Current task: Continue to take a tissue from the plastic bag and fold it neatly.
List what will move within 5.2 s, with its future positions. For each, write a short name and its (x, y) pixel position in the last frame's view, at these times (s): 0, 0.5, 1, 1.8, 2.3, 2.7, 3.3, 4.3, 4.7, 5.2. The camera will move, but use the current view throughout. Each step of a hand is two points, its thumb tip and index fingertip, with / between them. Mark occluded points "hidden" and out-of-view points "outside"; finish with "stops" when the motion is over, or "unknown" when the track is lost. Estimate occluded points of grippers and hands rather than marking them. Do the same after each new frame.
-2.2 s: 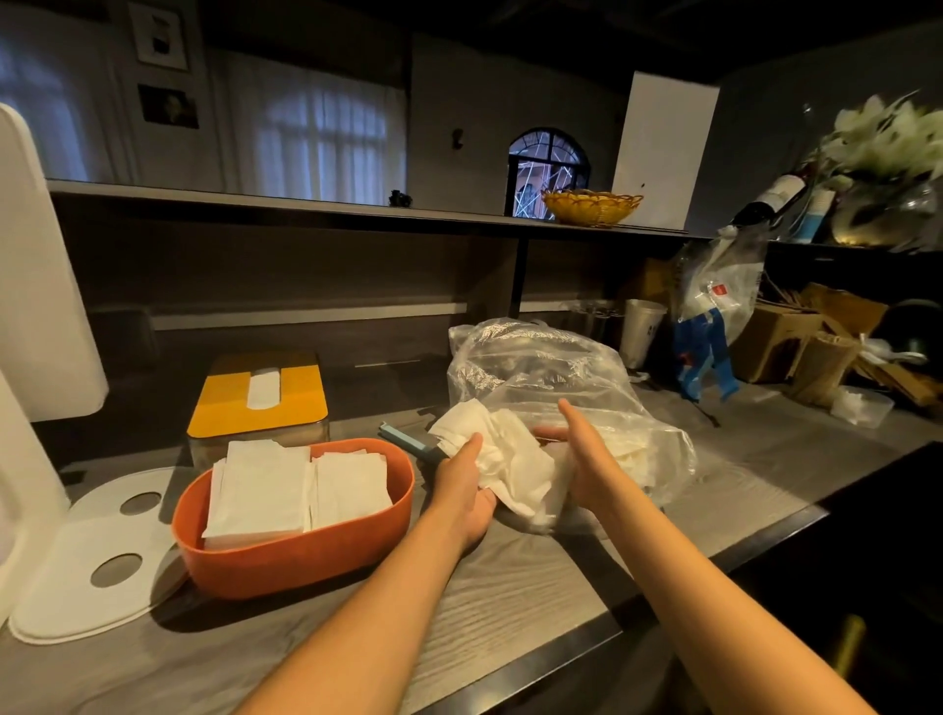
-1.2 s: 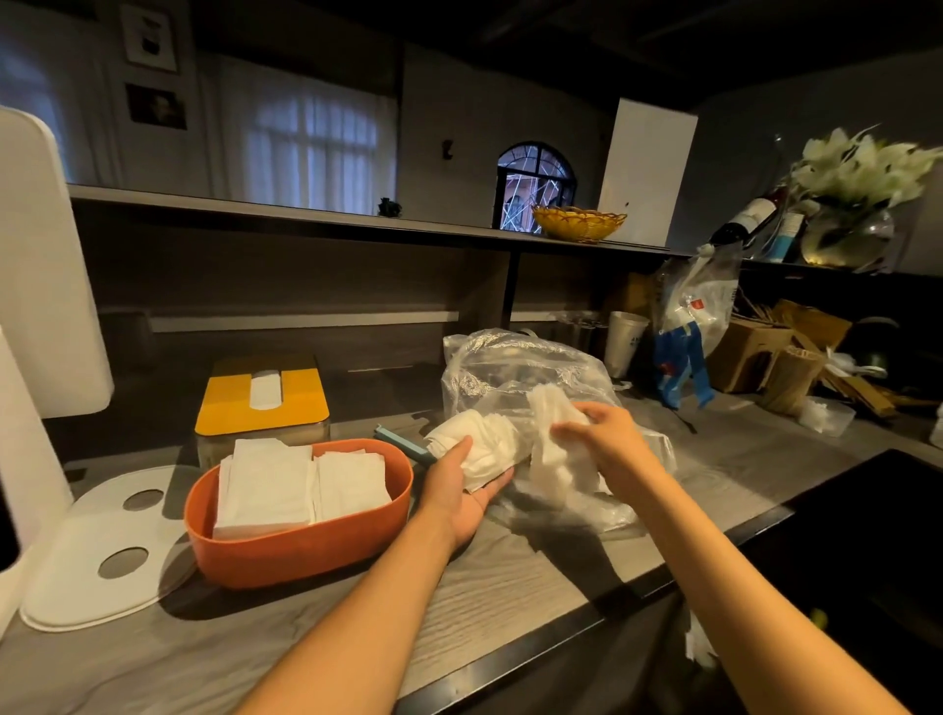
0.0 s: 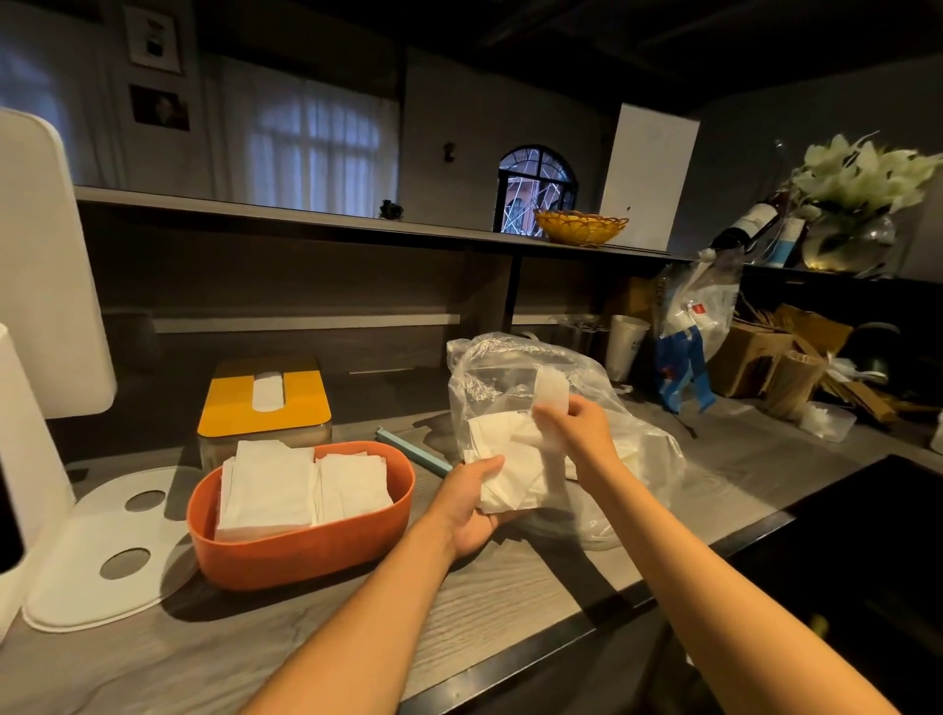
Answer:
stack of white tissues: (516, 457) (495, 451) (494, 455) (500, 455) (513, 442) (517, 444) (513, 455) (503, 457) (512, 451) (502, 461)
left hand: (506, 462)/(511, 450) (499, 449)/(508, 443) (484, 445)/(507, 445) (506, 465)/(495, 452) (513, 461)/(505, 443) (490, 442)/(503, 442) (510, 457)/(507, 441) (470, 430)/(510, 432) (485, 436)/(510, 432) (458, 424)/(502, 431)
right hand: (535, 407)/(535, 411) (511, 429)/(518, 412) (502, 460)/(501, 454) (520, 435)/(521, 424) (524, 418)/(524, 421) (557, 382)/(554, 378) (508, 401)/(509, 400) (503, 419)/(503, 422) (515, 414)/(523, 416) (528, 448)/(529, 458)

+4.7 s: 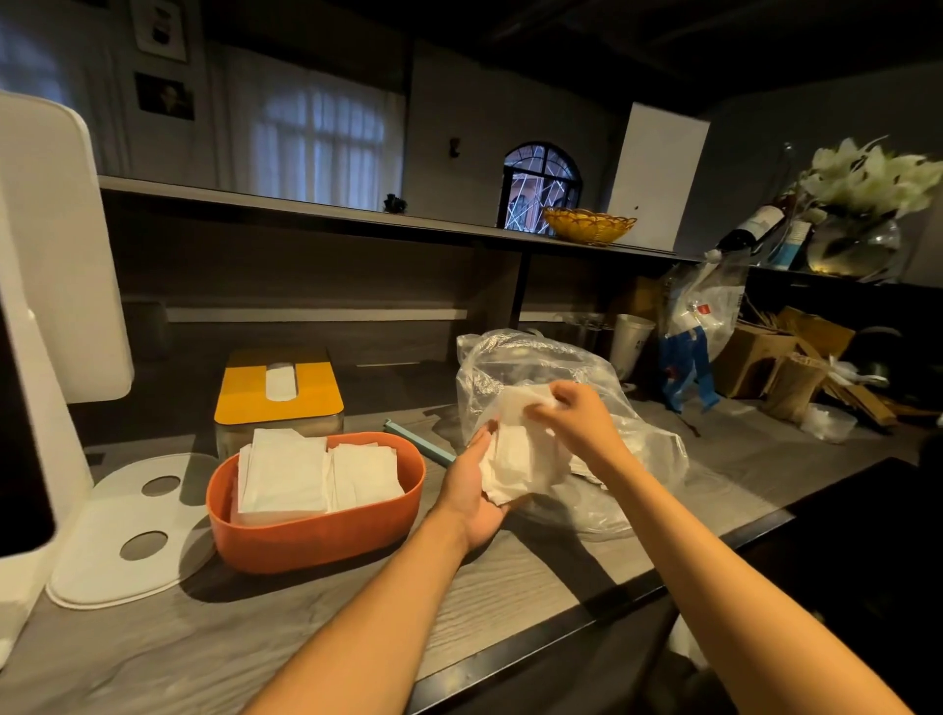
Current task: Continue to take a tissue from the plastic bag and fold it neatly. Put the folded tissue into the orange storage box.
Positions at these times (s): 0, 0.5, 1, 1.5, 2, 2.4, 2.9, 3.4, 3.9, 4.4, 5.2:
stack of white tissues: (520, 445) (510, 454) (534, 479) (410, 562) (384, 587) (386, 585) (403, 579) (382, 569) (377, 583) (379, 612) (399, 566)
left hand: (494, 429)/(518, 427) (468, 417)/(510, 425) (525, 470)/(531, 425) (391, 563)/(390, 520) (338, 528)/(348, 530) (332, 537)/(347, 526) (424, 617)/(407, 517) (342, 516)/(345, 515) (325, 532)/(341, 523) (373, 536)/(380, 526) (382, 569)/(393, 556)
right hand: (524, 408)/(532, 411) (535, 442)/(536, 452) (551, 470)/(554, 453) (430, 555)/(433, 523) (415, 512)/(408, 534) (416, 507)/(408, 519) (457, 488)/(437, 544) (410, 502)/(399, 516) (406, 507)/(404, 516) (410, 500)/(396, 544) (397, 511)/(397, 479)

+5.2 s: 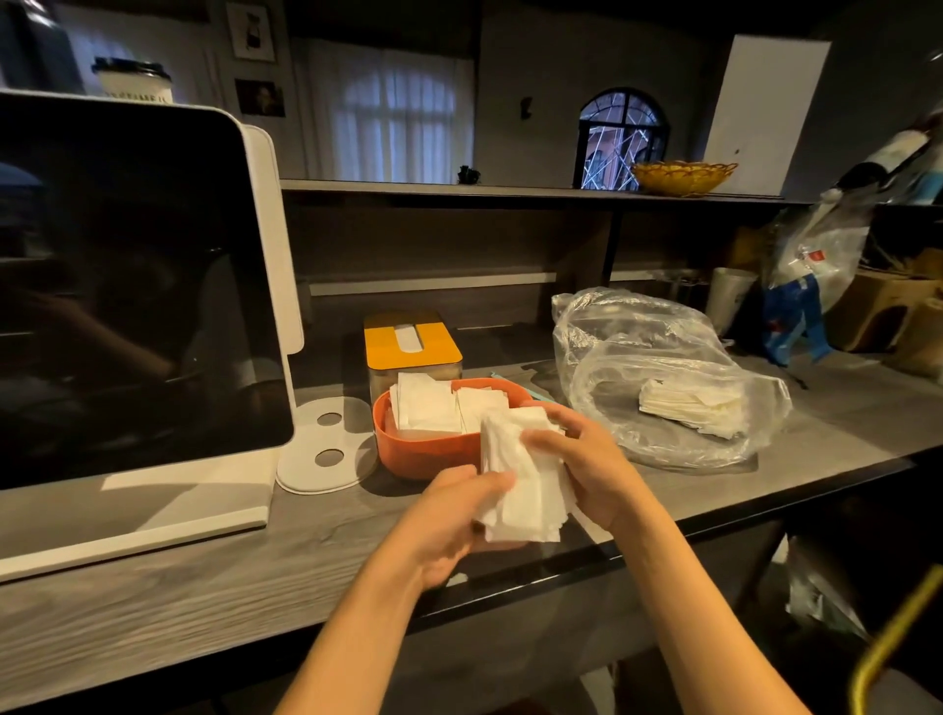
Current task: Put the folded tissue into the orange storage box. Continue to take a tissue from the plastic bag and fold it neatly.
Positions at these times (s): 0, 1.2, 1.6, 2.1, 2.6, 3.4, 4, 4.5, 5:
stack of white tissues: (525, 473) (425, 489) (412, 497) (415, 506) (437, 416) (468, 396) (491, 399) stops
stack of white tissues: (694, 405) (694, 405) (694, 405) (694, 405) (694, 405) (694, 405) (694, 405) (694, 405) (663, 393)
clear plastic bag: (663, 379) (663, 379) (663, 379) (663, 379) (663, 379) (663, 379) (663, 379) (663, 379) (653, 361)
left hand: (513, 471)/(519, 466) (408, 455)/(389, 437) (372, 458)/(369, 447) (379, 451)/(390, 445) (412, 404)/(410, 392) (440, 366)/(435, 393) (449, 320)/(464, 350) (630, 351)/(659, 365) (629, 347)/(639, 340)
right hand: (520, 432)/(517, 409) (433, 485)/(434, 447) (431, 446)/(444, 441) (430, 449)/(427, 469) (457, 376)/(447, 383) (495, 380)/(495, 349) (505, 327)/(493, 346) (701, 352)/(677, 371) (655, 400)/(666, 383)

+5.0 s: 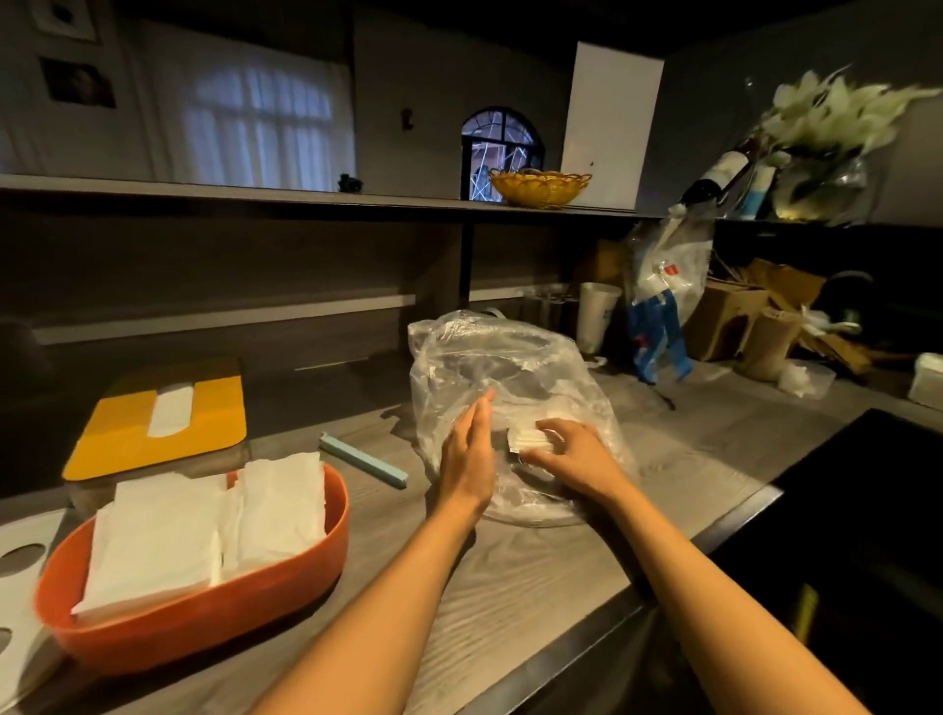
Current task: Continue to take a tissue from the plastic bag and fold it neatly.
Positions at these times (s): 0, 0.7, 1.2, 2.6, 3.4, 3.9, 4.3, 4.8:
stack of white tissues: (532, 439) (537, 413) (526, 416) outside outside outside outside outside
clear plastic bag: (513, 408) (488, 435) (482, 450) (503, 462) stops
left hand: (480, 396)/(495, 382) (470, 400)/(479, 407) (470, 394)/(486, 394) (252, 658)/(269, 615) outside/(202, 655) outside/(248, 670) (156, 710)/(150, 668) (72, 659)/(113, 637)
right hand: (522, 452)/(535, 425) (545, 404)/(534, 414) (543, 379)/(530, 395) (291, 606)/(276, 592) (273, 701)/(254, 658) outside/(187, 705) outside/(205, 649) (153, 668)/(186, 614)

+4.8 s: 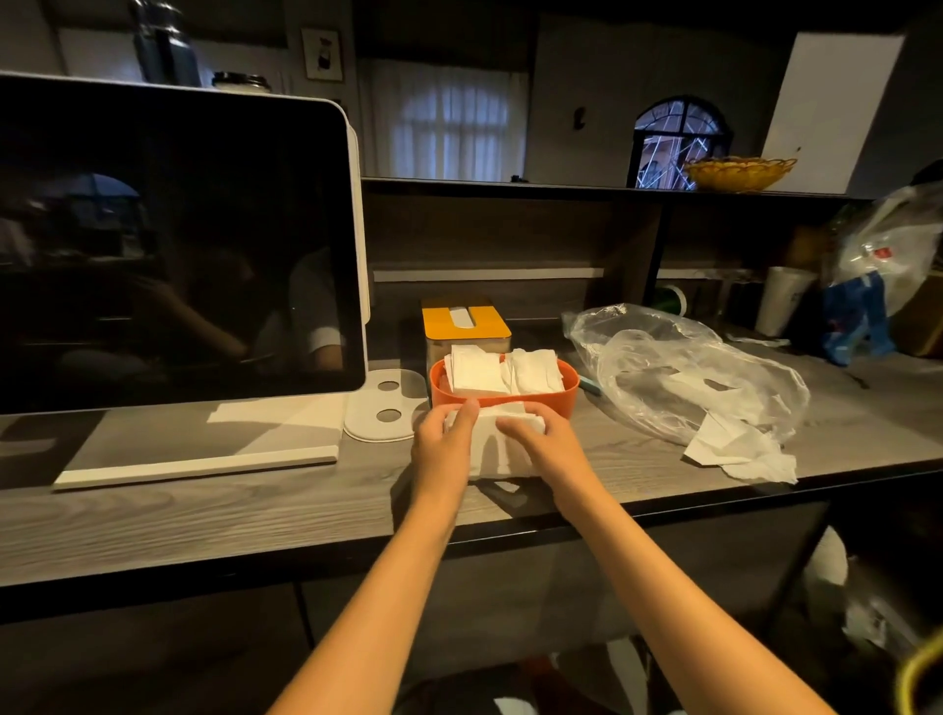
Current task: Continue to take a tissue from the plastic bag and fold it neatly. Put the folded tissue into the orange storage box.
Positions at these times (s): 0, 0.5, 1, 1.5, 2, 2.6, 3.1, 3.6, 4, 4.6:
stack of white tissues: (495, 442) (501, 449) (498, 454) (502, 455) (502, 458) (504, 458) (503, 462) (498, 442) (507, 355) (479, 365)
left hand: (470, 398)/(474, 402) (464, 402)/(464, 410) (460, 413)/(466, 402) (463, 405)/(465, 403) (450, 407)/(453, 405) (448, 407)/(457, 408) (456, 409)/(466, 411) (469, 376)/(475, 413) (482, 342)/(481, 350) (467, 369)/(464, 343)
right hand: (498, 416)/(503, 404) (514, 401)/(512, 410) (515, 411)/(509, 405) (515, 406)/(508, 407) (524, 410)/(519, 423) (539, 407)/(524, 408) (525, 412)/(515, 423) (514, 393)/(503, 398) (523, 339)/(520, 326) (480, 341)/(491, 319)

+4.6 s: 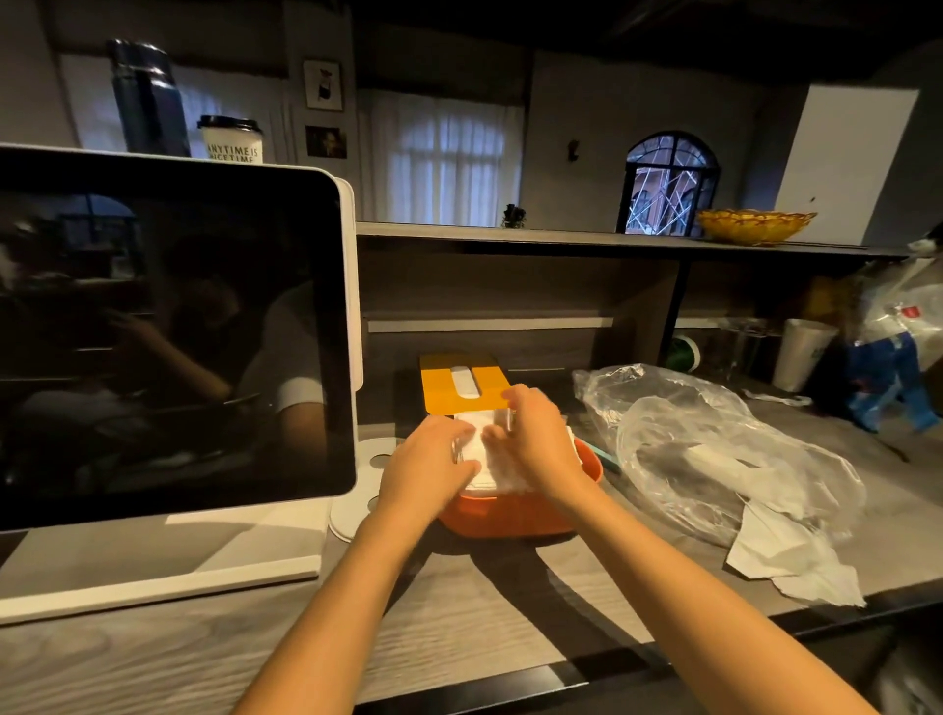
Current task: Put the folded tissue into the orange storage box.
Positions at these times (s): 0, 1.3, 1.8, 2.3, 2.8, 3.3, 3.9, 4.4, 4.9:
stack of white tissues: (488, 450) (489, 454) (529, 427) (562, 417) (539, 390) (537, 403) (548, 419) (547, 449) (521, 469)
left hand: (475, 457)/(471, 423) (466, 457)/(466, 472) (452, 415)/(456, 447) (498, 417)/(502, 442) (492, 381)/(516, 405) (498, 381)/(503, 384) (521, 391)/(522, 381) (490, 390)/(478, 412) (487, 395)/(476, 420)
right hand: (489, 422)/(501, 394) (491, 437)/(500, 430) (546, 416)/(531, 414) (581, 411)/(571, 394) (547, 382)/(538, 362) (554, 376)/(540, 375) (554, 396)/(544, 389) (549, 428)/(567, 401) (528, 441)/(512, 443)

